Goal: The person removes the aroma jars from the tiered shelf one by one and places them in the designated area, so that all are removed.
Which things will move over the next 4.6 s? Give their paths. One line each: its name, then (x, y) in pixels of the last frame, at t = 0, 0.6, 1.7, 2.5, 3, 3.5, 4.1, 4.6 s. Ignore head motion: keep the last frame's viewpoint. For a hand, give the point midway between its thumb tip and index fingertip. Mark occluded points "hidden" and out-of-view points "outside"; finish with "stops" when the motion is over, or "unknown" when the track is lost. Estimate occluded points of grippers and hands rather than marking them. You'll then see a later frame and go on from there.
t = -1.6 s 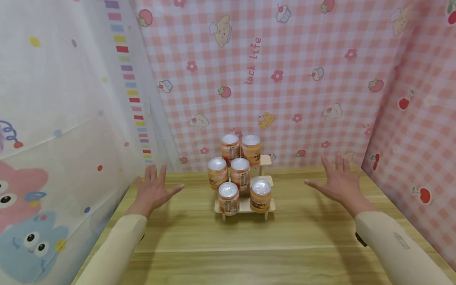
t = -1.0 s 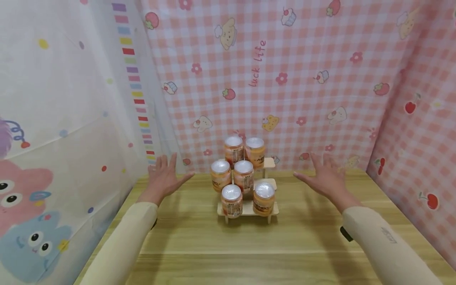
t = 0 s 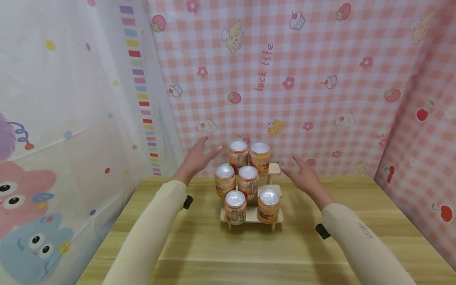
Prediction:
orange aroma jar with silver lid: (238, 154) (238, 154) (238, 154) (214, 134) (186, 164) (189, 202) (212, 229) (219, 237)
left hand: (214, 140) (231, 140) (237, 148) (213, 128) (185, 157) (190, 194) (212, 221) (219, 228)
right hand: (284, 158) (277, 162) (274, 166) stops

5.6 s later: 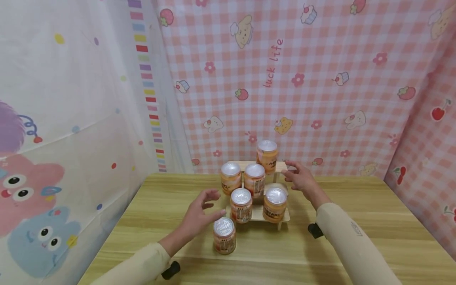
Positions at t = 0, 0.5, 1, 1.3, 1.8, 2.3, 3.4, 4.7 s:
yellow-orange aroma jar with silver lid: (267, 156) (267, 156) (267, 156) (267, 155) (264, 137) (227, 133) (196, 222) (200, 233)
left hand: (221, 197) (239, 156) (262, 141) (266, 146) (263, 130) (228, 126) (199, 213) (203, 209)

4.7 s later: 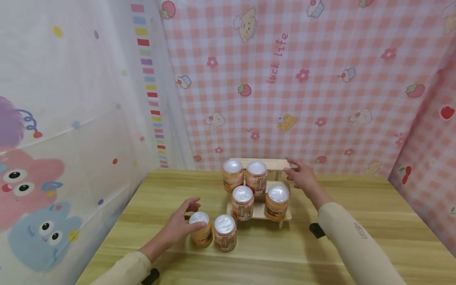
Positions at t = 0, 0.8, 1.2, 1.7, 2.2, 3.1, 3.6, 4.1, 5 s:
yellow-orange aroma jar with silver lid: (233, 174) (233, 174) (233, 174) (233, 174) (233, 175) (210, 169) (191, 178) (178, 196) (176, 227)
left hand: (204, 206) (208, 169) (217, 162) (228, 165) (233, 168) (211, 161) (192, 170) (179, 188) (176, 217)

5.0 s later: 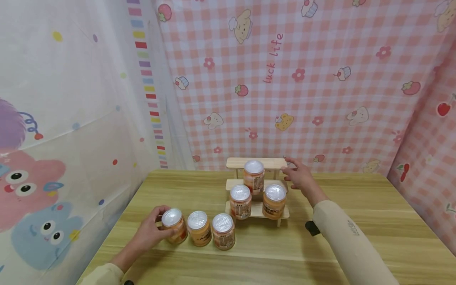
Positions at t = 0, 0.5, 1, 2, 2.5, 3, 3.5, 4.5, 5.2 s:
orange aroma jar with silver lid: (254, 176) (254, 176) (254, 176) (254, 176) (254, 176) (254, 176) (256, 171) (263, 176) (251, 229)
left hand: (176, 216) (176, 203) (196, 165) (231, 156) (231, 160) stops
right hand: (280, 161) (280, 161) (280, 161) (268, 155) (252, 164) (251, 167) (252, 163) (258, 168) (247, 219)

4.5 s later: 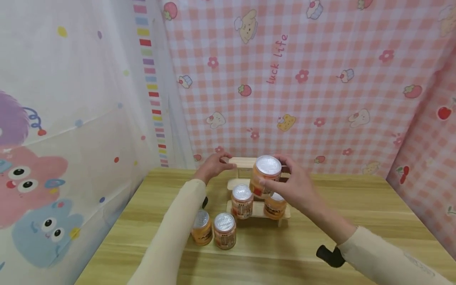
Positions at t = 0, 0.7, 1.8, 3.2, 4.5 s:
orange aroma jar with silver lid: (266, 176) (253, 228) (252, 234) stops
right hand: (261, 168) (249, 218) (257, 217) (292, 184) (271, 193)

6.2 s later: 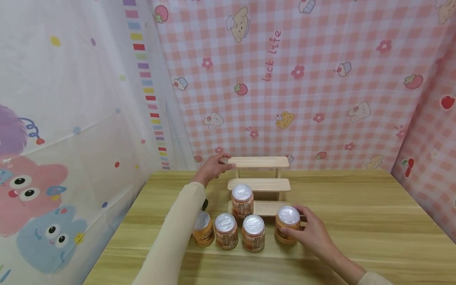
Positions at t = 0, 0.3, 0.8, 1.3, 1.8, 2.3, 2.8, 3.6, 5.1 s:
orange aroma jar with silver lid: (242, 201) (242, 201) (242, 201) (242, 201) (242, 201) (242, 201) (242, 201) (243, 199) (309, 203)
right hand: (282, 214) (283, 216) (282, 218) (283, 211) (277, 196) (260, 186) (240, 188) (239, 190) (303, 193)

